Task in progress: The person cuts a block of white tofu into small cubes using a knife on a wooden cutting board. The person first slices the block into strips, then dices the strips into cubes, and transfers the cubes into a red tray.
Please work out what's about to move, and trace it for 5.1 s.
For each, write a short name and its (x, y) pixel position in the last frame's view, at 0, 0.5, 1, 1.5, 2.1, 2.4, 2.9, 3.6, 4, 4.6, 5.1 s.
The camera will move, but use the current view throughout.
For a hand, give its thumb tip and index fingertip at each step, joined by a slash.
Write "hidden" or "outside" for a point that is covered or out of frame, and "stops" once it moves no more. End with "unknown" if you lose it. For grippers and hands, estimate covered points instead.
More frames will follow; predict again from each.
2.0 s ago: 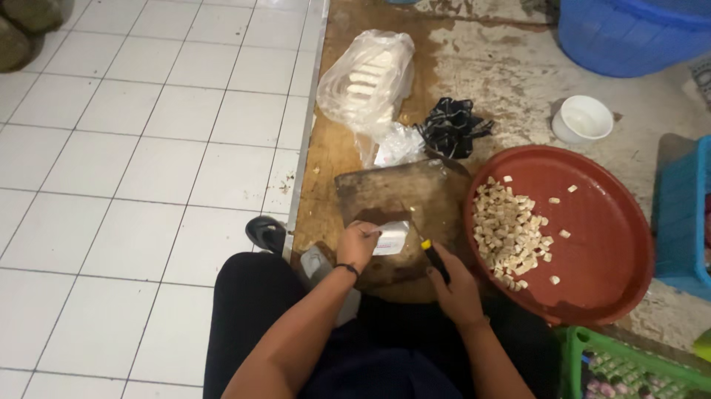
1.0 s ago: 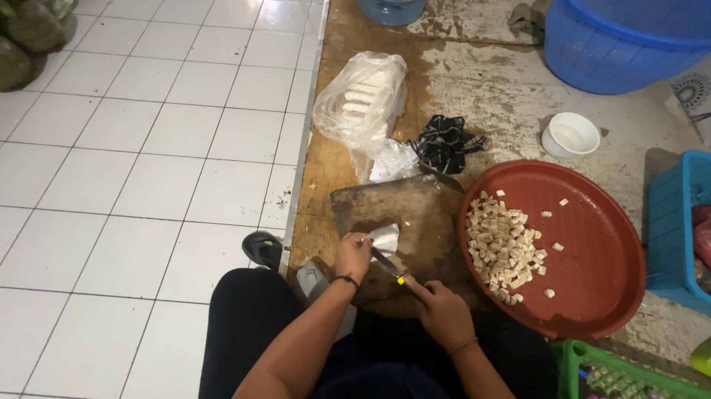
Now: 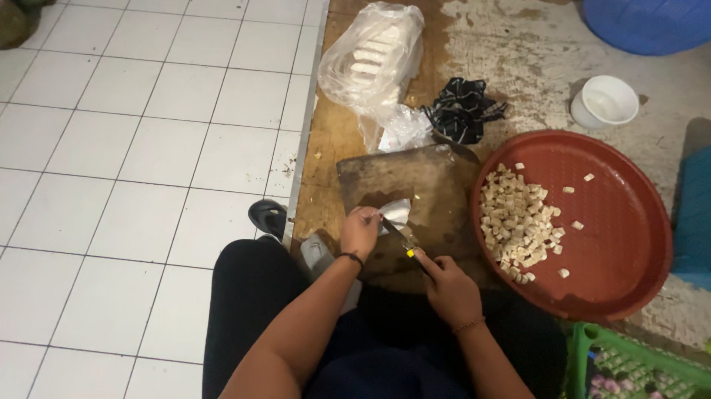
knife with black and yellow handle: (410, 253) (415, 241) (421, 240) (419, 249) (427, 229) (422, 215) (423, 212) (443, 211) (443, 211) (443, 211) (434, 212)
white tofu block: (392, 215) (393, 217) (387, 217) (384, 224) (371, 216) (379, 216) (385, 214) (411, 222) (392, 235) (401, 235) (377, 215)
clear plastic tofu wrapper: (394, 213) (397, 216) (390, 215) (387, 221) (373, 214) (382, 213) (387, 210) (412, 220) (393, 232) (401, 232) (378, 213)
left hand: (378, 214)/(379, 214) (377, 216)/(379, 219) (372, 215)/(375, 221) (370, 224)/(374, 222) (355, 209)/(357, 209) (368, 208)/(368, 205) (388, 203)/(389, 204) (406, 223)/(406, 224) (390, 227)/(396, 231) (400, 229)/(398, 230) (379, 210)/(380, 210)
right hand: (425, 275)/(416, 251) (428, 269)/(418, 247) (435, 269)/(427, 247) (430, 274)/(422, 250) (431, 256)/(434, 231) (424, 245)/(425, 218) (425, 242)/(422, 216) (413, 231)/(421, 223) (402, 234)/(404, 222) (410, 232)/(410, 225) (435, 243)/(432, 216)

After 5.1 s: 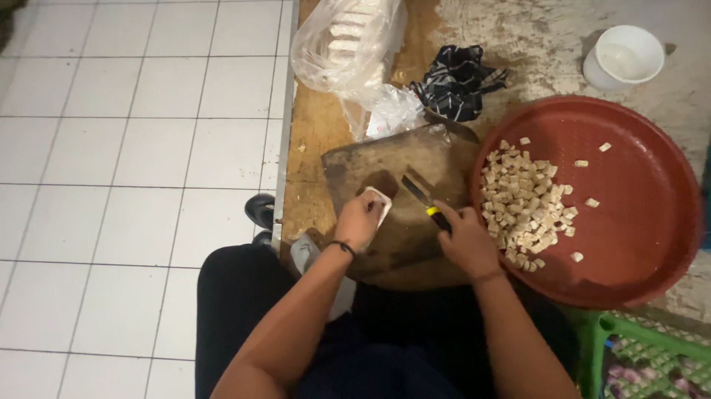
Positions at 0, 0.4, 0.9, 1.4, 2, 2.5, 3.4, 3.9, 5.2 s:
knife with black and yellow handle: (432, 211) (432, 242) (427, 242) (420, 239) (426, 240) (464, 218) (426, 203) stops
white tofu block: (378, 206) (371, 216) (367, 218) (367, 224) (369, 227) (374, 234) (378, 240) (375, 236) (402, 238)
clear plastic tofu wrapper: (379, 204) (374, 214) (371, 216) (371, 222) (373, 225) (378, 233) (395, 241) (392, 236) (405, 234)
left hand: (380, 201)/(381, 201) (391, 209)/(392, 208) (393, 219)/(395, 218) (392, 236)/(399, 235) (396, 237)/(400, 238) (389, 238)/(390, 242) (389, 231)/(390, 233) (401, 245)/(391, 243) (393, 223)/(389, 222)
right hand: (444, 233)/(439, 203) (461, 263)/(438, 237) (452, 266)/(429, 241) (435, 255)/(419, 239) (439, 256)/(419, 241) (475, 236)/(469, 212) (412, 238)/(415, 246) (410, 242)/(413, 242) (414, 234)/(423, 225)

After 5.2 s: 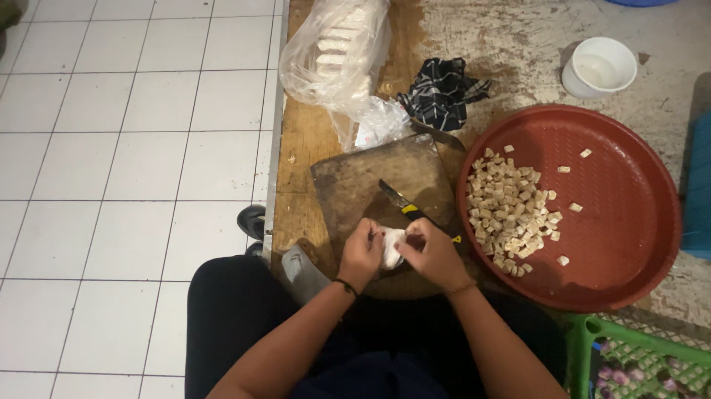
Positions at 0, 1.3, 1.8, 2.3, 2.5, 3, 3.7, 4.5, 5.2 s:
white tofu block: (390, 247) (401, 253) (385, 263) (381, 265) (386, 266) (379, 248) (367, 254) (383, 243) (392, 255)
clear plastic tofu wrapper: (392, 244) (398, 262) (387, 264) (384, 260) (387, 258) (375, 240) (380, 238) (394, 244) (395, 250)
left hand: (380, 233)/(376, 232) (399, 229)/(402, 232) (385, 235)/(385, 241) (376, 261)/(363, 255) (383, 266)/(375, 258) (368, 261)/(370, 246) (340, 256)/(335, 230) (378, 252)/(377, 237) (384, 274)/(398, 261)
right hand: (401, 243)/(409, 234) (409, 233)/(410, 229) (398, 242)/(395, 237) (396, 242)/(393, 235) (396, 243)/(393, 235) (405, 238)/(404, 228) (395, 251)/(390, 240) (407, 230)/(410, 233) (407, 243)/(407, 243)

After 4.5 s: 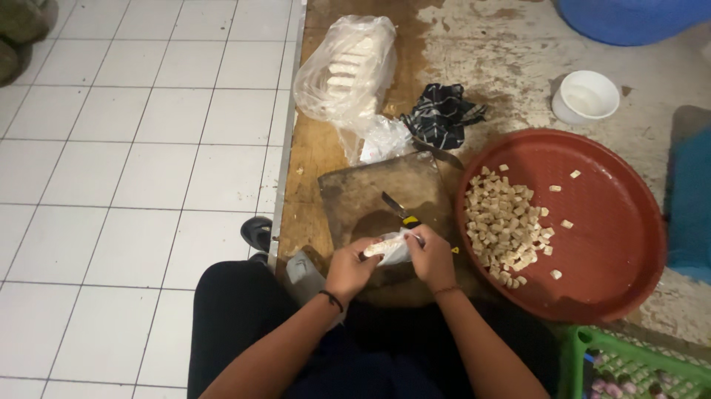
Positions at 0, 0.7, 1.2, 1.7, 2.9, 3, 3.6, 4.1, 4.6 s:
knife with black and yellow handle: (411, 219) (411, 219) (411, 219) (411, 219) (381, 226) (380, 229) (386, 224) (389, 221) (389, 218)
white tofu block: (386, 247) (394, 259) (391, 249) (391, 241) (335, 219) (336, 219) (343, 220) (346, 216) (351, 218)
clear plastic tofu wrapper: (396, 248) (397, 255) (403, 249) (402, 227) (332, 197) (331, 197) (340, 198) (342, 193) (345, 195)
left hand: (381, 255)/(380, 241) (387, 274)/(400, 263) (389, 287)/(406, 278) (384, 259)/(367, 227) (330, 209)/(330, 213) (331, 209)/(332, 213) (339, 212)/(336, 220) (342, 210)/(343, 213) (348, 214)/(350, 219)
right hand: (408, 236)/(411, 238) (408, 249)/(408, 249) (406, 245)/(401, 240) (413, 228)/(411, 221) (394, 254)/(375, 228) (391, 255)/(372, 229) (395, 252)/(377, 227) stops

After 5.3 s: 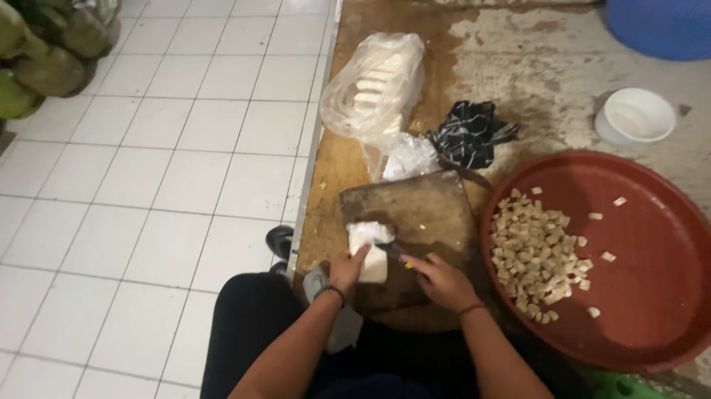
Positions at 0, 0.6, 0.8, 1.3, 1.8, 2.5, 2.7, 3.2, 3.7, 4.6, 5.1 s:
knife with black and yellow handle: (408, 262) (405, 272) (411, 269) (429, 261) (410, 274) (413, 274) (414, 272) (420, 268) (429, 267) (443, 249) (467, 249)
white tofu block: (369, 255) (374, 250) (372, 248) (373, 252) (372, 264) (388, 266) (389, 262) (389, 261) (389, 262) (384, 267) (390, 277)
clear plastic tofu wrapper: (370, 233) (380, 242) (380, 239) (381, 240) (386, 239) (396, 247) stops
left hand: (368, 247)/(361, 262) (376, 260)/(373, 234) (373, 256)/(371, 232) (376, 255)/(375, 239) (377, 241)/(376, 239) (389, 262)/(390, 256) (389, 266)/(390, 258) (387, 264)/(389, 257) (387, 265)/(387, 257) (372, 242)/(377, 237) (375, 244)/(375, 239)
right hand: (420, 278)/(403, 257) (416, 288)/(401, 271) (424, 284)/(409, 267) (440, 285)/(428, 257) (425, 296)/(408, 272) (422, 294)/(407, 268) (424, 293)/(410, 268) (430, 289)/(415, 265) (440, 285)/(425, 265) (446, 272)/(437, 249) (402, 289)/(406, 276)

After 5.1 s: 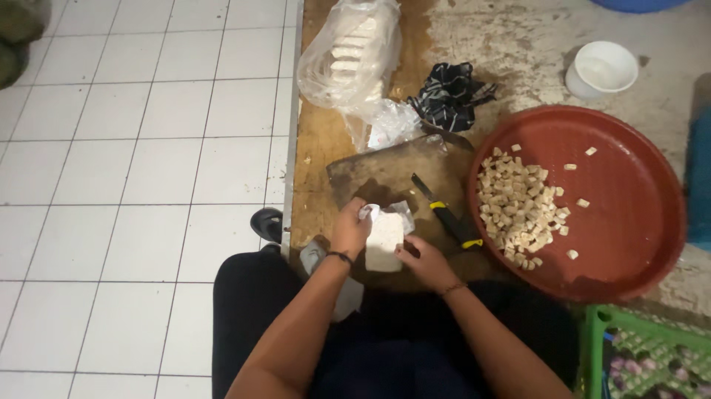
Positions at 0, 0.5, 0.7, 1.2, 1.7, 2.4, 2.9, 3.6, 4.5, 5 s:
knife with black and yellow handle: (440, 208) (440, 208) (440, 208) (440, 208) (440, 208) (440, 208) (440, 208) (440, 208) (441, 203) (426, 202)
white tofu block: (384, 242) (400, 265) (399, 267) (398, 271) (409, 287) (403, 254) (409, 254) (406, 236) (413, 222) (397, 193)
clear plastic tofu wrapper: (386, 213) (369, 231) (366, 232) (359, 234) (333, 227) (368, 146) (418, 117) (392, 124) stops
left hand: (367, 210)/(367, 206) (362, 229)/(365, 226) (359, 229)/(362, 223) (347, 234)/(349, 227) (317, 221)/(315, 214) (356, 161)/(350, 143) (424, 116)/(409, 102) (382, 126)/(366, 116) (411, 238)/(423, 208) (406, 210)/(391, 170)
right hand: (397, 252)/(399, 239) (411, 264)/(402, 256) (412, 266)/(401, 256) (409, 272)/(400, 259) (419, 284)/(408, 275) (413, 254)/(407, 252) (413, 249)/(405, 248) (414, 236)/(411, 236) (451, 226)/(453, 203) (438, 224)/(436, 200)

